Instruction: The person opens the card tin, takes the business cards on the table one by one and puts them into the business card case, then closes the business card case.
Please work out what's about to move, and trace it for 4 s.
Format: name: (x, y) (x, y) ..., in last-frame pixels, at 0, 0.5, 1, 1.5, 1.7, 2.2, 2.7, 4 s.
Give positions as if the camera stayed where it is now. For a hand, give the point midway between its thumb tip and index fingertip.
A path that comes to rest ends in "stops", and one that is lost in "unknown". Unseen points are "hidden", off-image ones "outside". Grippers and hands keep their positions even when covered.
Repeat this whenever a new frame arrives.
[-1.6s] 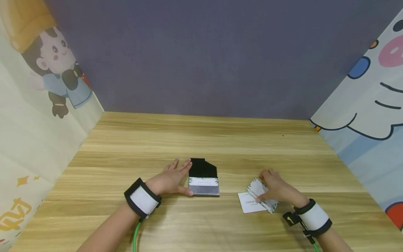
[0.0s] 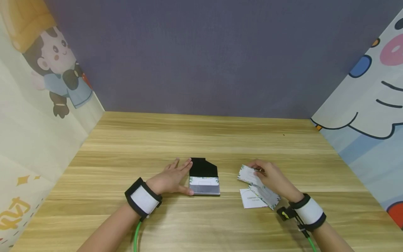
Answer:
white business card with green leaf border: (252, 176) (237, 169) (219, 164) (204, 167) (204, 169) (204, 170) (204, 169) (203, 181)
right hand: (254, 171) (238, 165) (220, 158) (207, 162) (207, 163) (207, 164) (206, 164) (207, 181)

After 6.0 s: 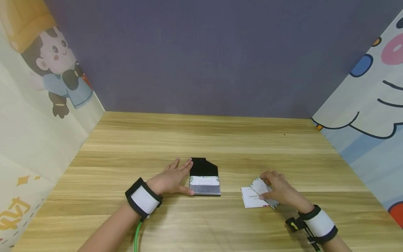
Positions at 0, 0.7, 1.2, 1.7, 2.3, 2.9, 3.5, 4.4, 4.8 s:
white business card with green leaf border: (264, 192) (261, 188) (258, 182) (242, 174) (222, 168) (205, 168) (204, 173) (203, 179) (203, 181)
right hand: (263, 189) (262, 187) (263, 174) (245, 167) (225, 161) (210, 162) (205, 166) (205, 178) (205, 180)

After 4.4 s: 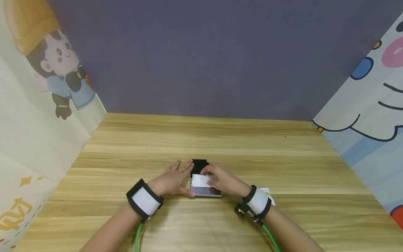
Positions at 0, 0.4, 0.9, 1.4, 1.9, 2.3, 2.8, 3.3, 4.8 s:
white business card with gold curve: (266, 194) (266, 194) (266, 194) (266, 194) (256, 197) (254, 191) (250, 181) (247, 178) (205, 171)
right hand: (206, 180) (206, 182) (225, 180) (250, 191) (257, 199) (255, 193) (251, 183) (250, 173) (208, 165)

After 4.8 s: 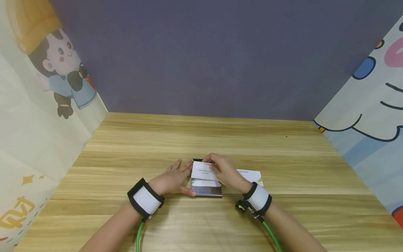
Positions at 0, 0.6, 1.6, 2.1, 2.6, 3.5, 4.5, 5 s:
white business card with gold curve: (206, 171) (207, 176) (205, 182) stops
white business card with black text and gold accent: (250, 176) (250, 176) (250, 176) (250, 176) (246, 177) (248, 178) (249, 175) (239, 173)
right hand: (209, 165) (209, 170) (208, 183) (218, 177) (240, 177) (253, 178) (255, 171) (245, 167)

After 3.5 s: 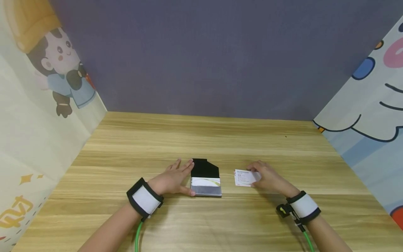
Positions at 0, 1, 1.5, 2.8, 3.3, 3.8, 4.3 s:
white business card with black text and gold accent: (247, 178) (248, 175) (239, 172) (206, 172) (205, 177) (205, 180) (204, 182)
right hand: (252, 178) (254, 170) (244, 166) (209, 166) (208, 173) (209, 180) (210, 180)

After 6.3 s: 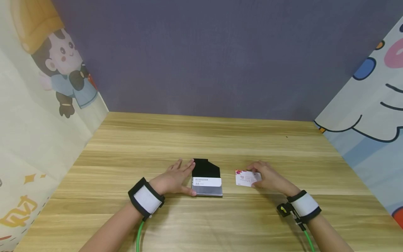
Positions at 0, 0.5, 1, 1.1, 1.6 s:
business card with red flowers: (248, 178) (248, 177) (240, 174) (238, 173) (225, 170)
right hand: (252, 179) (252, 176) (247, 168) (244, 167) (230, 165)

